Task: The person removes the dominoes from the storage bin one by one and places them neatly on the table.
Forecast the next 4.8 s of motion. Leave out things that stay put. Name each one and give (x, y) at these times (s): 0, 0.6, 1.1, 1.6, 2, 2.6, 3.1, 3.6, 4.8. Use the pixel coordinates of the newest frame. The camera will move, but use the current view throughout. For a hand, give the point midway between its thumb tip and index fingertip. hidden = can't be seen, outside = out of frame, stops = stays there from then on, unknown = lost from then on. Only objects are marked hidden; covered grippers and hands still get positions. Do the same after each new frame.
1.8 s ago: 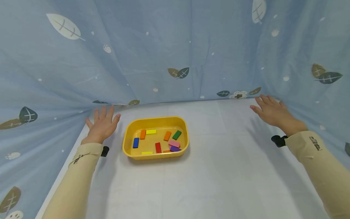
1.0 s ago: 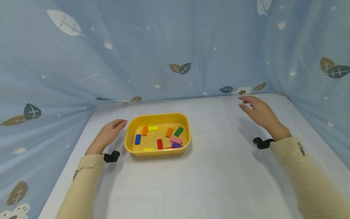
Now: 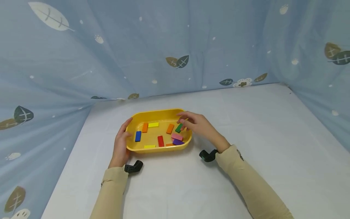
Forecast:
purple domino: (178, 142) (178, 142) (176, 143) (173, 144) (171, 145) (176, 132) (193, 112) (206, 111) (207, 118)
right hand: (178, 120) (171, 134) (176, 144) (172, 147) (171, 145) (175, 131) (192, 113) (206, 111) (211, 118)

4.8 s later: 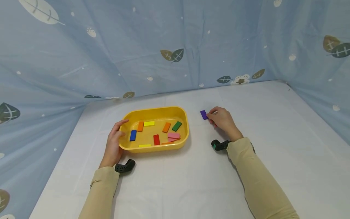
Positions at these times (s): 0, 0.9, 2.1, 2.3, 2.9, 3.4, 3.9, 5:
pink domino: (174, 136) (174, 136) (174, 136) (173, 135) (170, 138) hidden hidden (168, 143)
right hand: (208, 115) (207, 115) (171, 127) (169, 133) (169, 139) (170, 146) stops

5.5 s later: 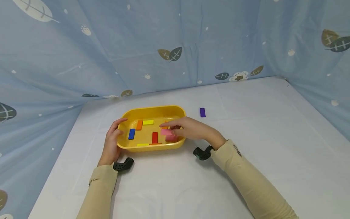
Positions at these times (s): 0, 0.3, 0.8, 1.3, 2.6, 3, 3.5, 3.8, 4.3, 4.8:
pink domino: (167, 132) (169, 139) (170, 141) (179, 111) (209, 104) (210, 108) (208, 111) stops
right hand: (166, 131) (167, 138) (168, 139) (179, 109) (210, 101) (211, 105) (209, 108) (209, 110) (206, 112) (205, 112)

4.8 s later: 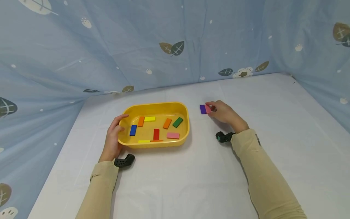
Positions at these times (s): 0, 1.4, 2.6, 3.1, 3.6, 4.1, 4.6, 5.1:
right hand: (207, 109) (209, 106) (173, 114) (165, 130) (169, 143) (171, 143) (166, 141) (167, 137)

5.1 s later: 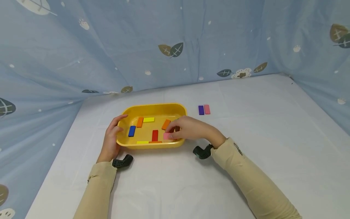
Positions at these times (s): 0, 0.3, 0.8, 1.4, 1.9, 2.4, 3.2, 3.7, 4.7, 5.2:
pink domino: (168, 136) (171, 125) (186, 107) (204, 97) (212, 100) (213, 105) (213, 109) stops
right hand: (165, 137) (169, 126) (184, 106) (204, 96) (212, 100) (215, 105) (216, 108) (217, 112) (213, 103) (194, 102)

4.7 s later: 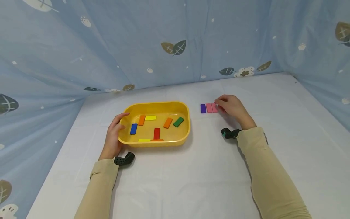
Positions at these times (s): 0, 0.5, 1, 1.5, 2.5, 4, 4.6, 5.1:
green domino: (179, 122) (179, 122) (179, 122) (178, 122) hidden hidden (181, 140) (176, 142)
right hand: (215, 102) (196, 100) (179, 107) (170, 121) (174, 131) (179, 134) (181, 141) (177, 141)

